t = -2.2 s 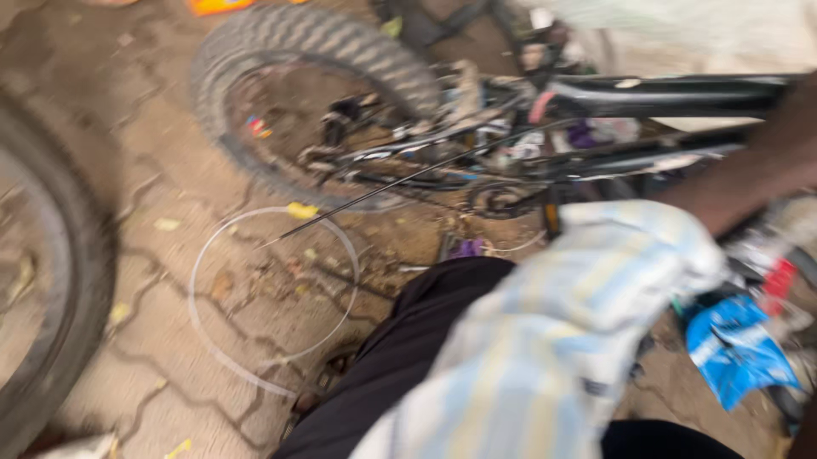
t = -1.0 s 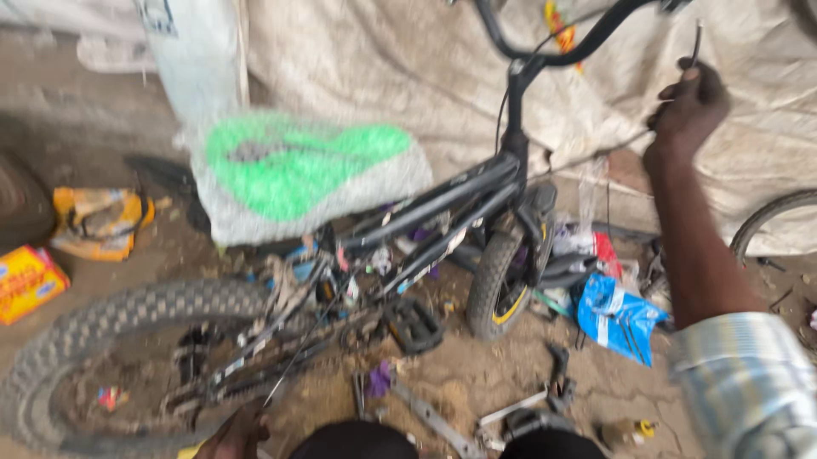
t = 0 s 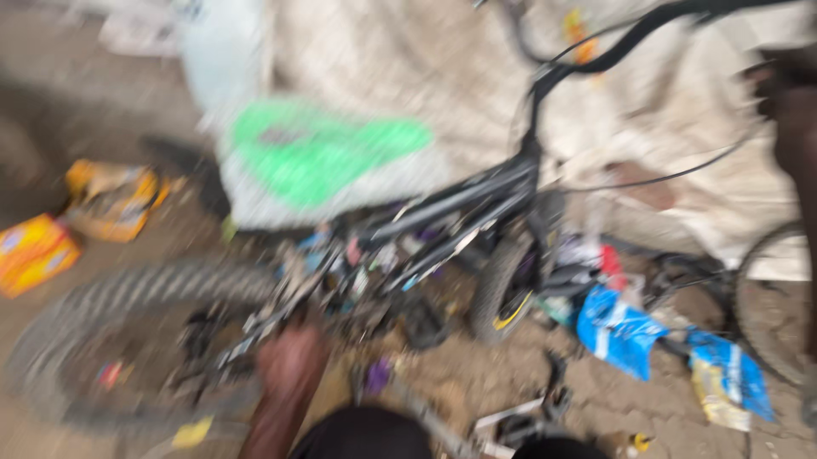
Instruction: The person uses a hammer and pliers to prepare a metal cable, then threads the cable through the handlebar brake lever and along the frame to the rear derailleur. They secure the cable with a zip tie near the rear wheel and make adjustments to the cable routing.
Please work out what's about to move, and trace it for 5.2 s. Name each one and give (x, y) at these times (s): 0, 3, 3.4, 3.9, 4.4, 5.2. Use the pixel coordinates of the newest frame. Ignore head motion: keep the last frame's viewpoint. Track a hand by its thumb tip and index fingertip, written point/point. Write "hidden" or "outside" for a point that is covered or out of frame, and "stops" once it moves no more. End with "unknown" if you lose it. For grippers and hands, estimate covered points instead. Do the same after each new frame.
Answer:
brake cable with black housing: (613, 186) (530, 205) (563, 179) (148, 328) (244, 274) (339, 266)
right hand: (743, 91)/(744, 76) (636, 119)/(634, 108) (636, 90)/(629, 86) (550, 135)/(576, 109) (289, 296)/(253, 256) (390, 255)/(356, 255)

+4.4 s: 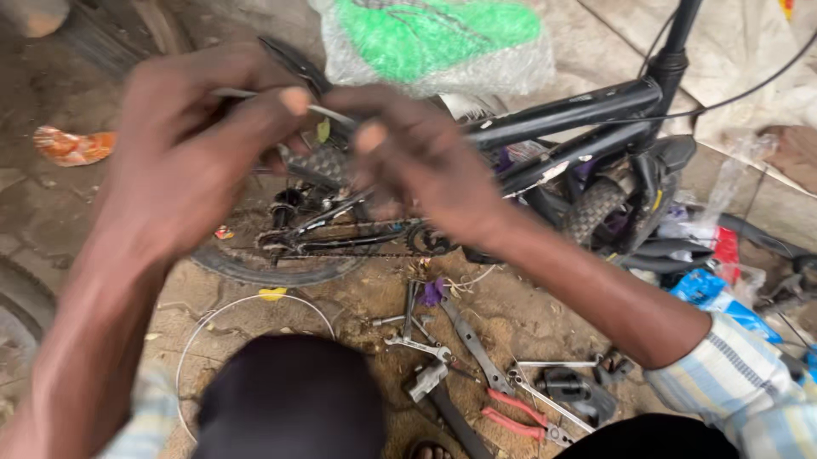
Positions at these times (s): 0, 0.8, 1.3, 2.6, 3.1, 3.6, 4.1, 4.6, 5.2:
brake cable with black housing: (325, 112) (407, 165) (418, 162) (409, 190) (410, 191) (408, 205) (397, 170) (361, 185) (345, 206)
left hand: (297, 107)/(302, 111) (359, 179)/(393, 159) (390, 174)/(391, 172) (381, 172)/(391, 166) (380, 177)/(389, 167) (373, 184)/(370, 171) (311, 237)/(288, 241) (230, 294)/(231, 289) (267, 336)/(266, 329)
right hand: (362, 147)/(336, 102) (468, 163)/(433, 156) (438, 173)/(418, 164) (435, 179)/(417, 169) (426, 173)/(409, 166) (405, 168)/(404, 166) (428, 227)/(387, 211) (423, 209)/(419, 185) (431, 159)/(432, 161)

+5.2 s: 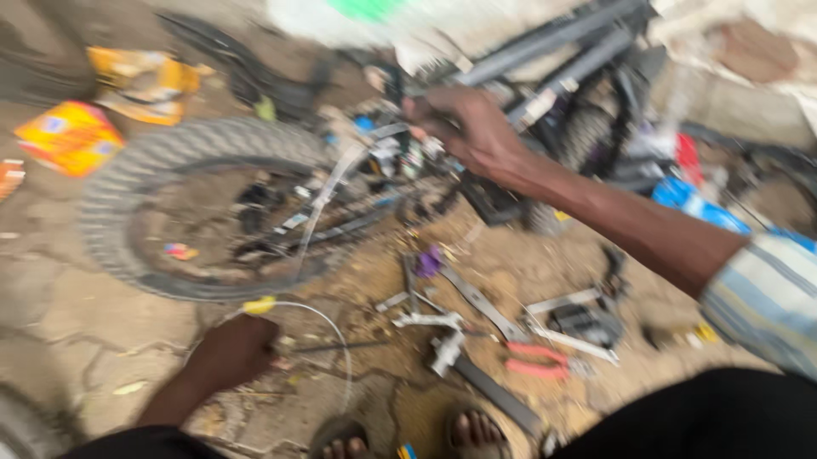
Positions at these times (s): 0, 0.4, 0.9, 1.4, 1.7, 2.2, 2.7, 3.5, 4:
brake cable with black housing: (325, 191) (349, 153) (350, 158) (344, 159) (345, 161) (355, 151) stops
small black bicycle with green seat: (421, 134) (421, 134) (421, 134) (412, 128) (406, 131) (404, 135) (419, 125) (414, 139) (414, 171)
left hand: (268, 353)/(265, 346) (283, 214)/(246, 229) (343, 206)/(325, 121) (346, 205)/(327, 120) (347, 206)/(333, 111) (350, 204)/(327, 124) (352, 197)/(327, 107) unknown
right hand: (414, 116)/(414, 119) (415, 126)/(409, 122) (399, 132)/(393, 131) (414, 127)/(393, 129) (422, 119)/(391, 123) (426, 116)/(377, 120) (434, 168)/(446, 121) (464, 194)/(475, 161) (472, 182)/(476, 168)

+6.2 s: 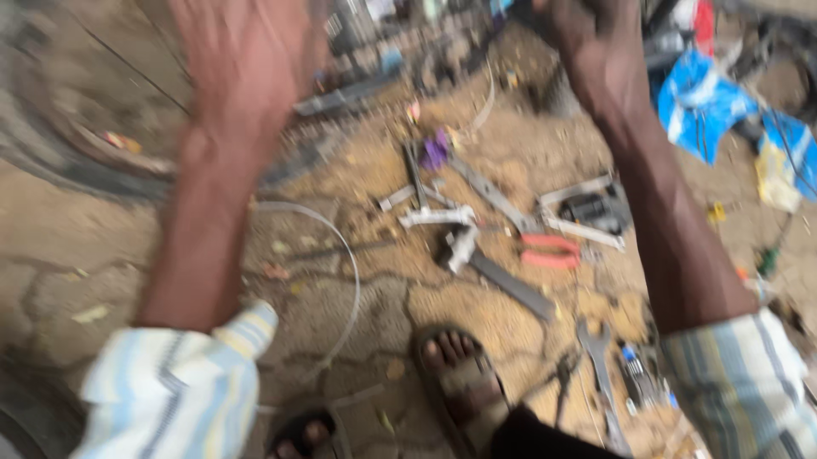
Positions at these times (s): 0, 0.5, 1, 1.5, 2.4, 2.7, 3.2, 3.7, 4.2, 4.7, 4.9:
brake cable with black housing: outside outside outside (400, 47) (380, 11) outside (372, 4) (368, 9) stops
small black bicycle with green seat: (447, 26) outside outside outside outside outside outside outside stops
left hand: outside outside (264, 97)/(264, 77) (346, 192)/(367, 190) (305, 34)/outside outside outside (298, 6)/(311, 9) (293, 17)/outside (311, 22)/outside (296, 17)/outside
right hand: (546, 8)/outside outside outside (401, 153)/(385, 148) (432, 47)/(400, 22) (422, 13)/(388, 4) (435, 13)/outside (446, 13)/outside (429, 2)/outside outside outside

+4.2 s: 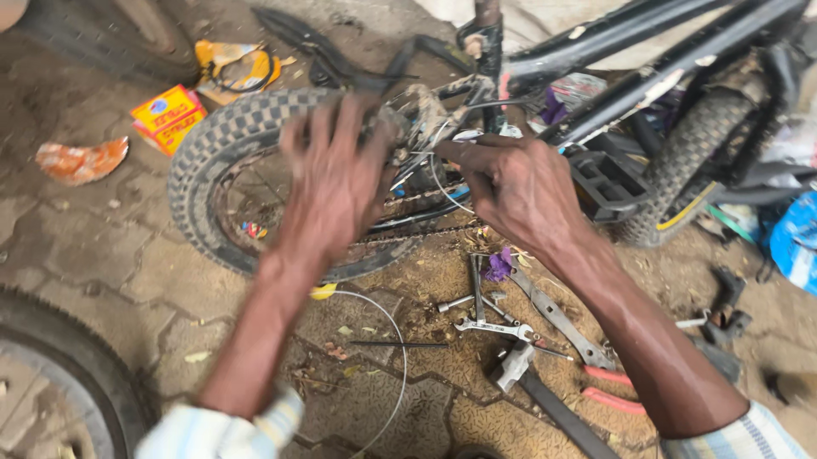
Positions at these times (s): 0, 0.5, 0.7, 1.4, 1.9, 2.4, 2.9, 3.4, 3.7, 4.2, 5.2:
brake cable with black housing: (433, 159) (437, 162) (441, 162) (440, 154) (425, 162) (424, 155) (432, 190) (433, 171) (432, 170) (437, 163) (432, 172)
left hand: (379, 169)/(387, 123) (390, 172)/(373, 142) (382, 167)/(353, 148) (385, 172)/(375, 139) (381, 176)/(381, 146) (383, 178)/(377, 149) (387, 172)/(364, 158) stops
right hand: (474, 166)/(442, 150) (501, 161)/(465, 152) (505, 164)/(470, 158) (492, 162)/(448, 127) (468, 175)/(420, 127) (470, 175)/(412, 137) (498, 198)/(476, 187) (507, 165)/(469, 150) (485, 197)/(456, 181) (463, 189)/(449, 178) (432, 193)/(424, 169)

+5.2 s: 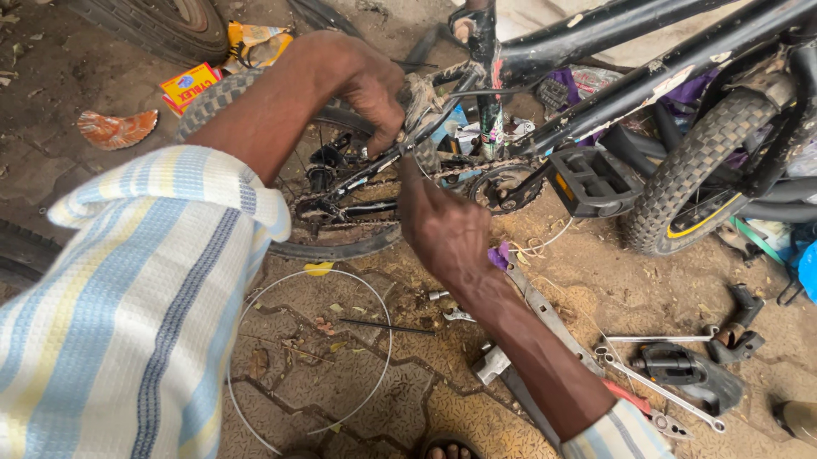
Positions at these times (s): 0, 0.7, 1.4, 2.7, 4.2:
brake cable with black housing: (416, 156) (409, 148) (409, 148) (402, 145) (447, 182)
right hand: (417, 177)/(410, 153) (418, 187)/(412, 157) (421, 182)/(413, 152) (403, 152)/(393, 159) (602, 207)/(593, 204)

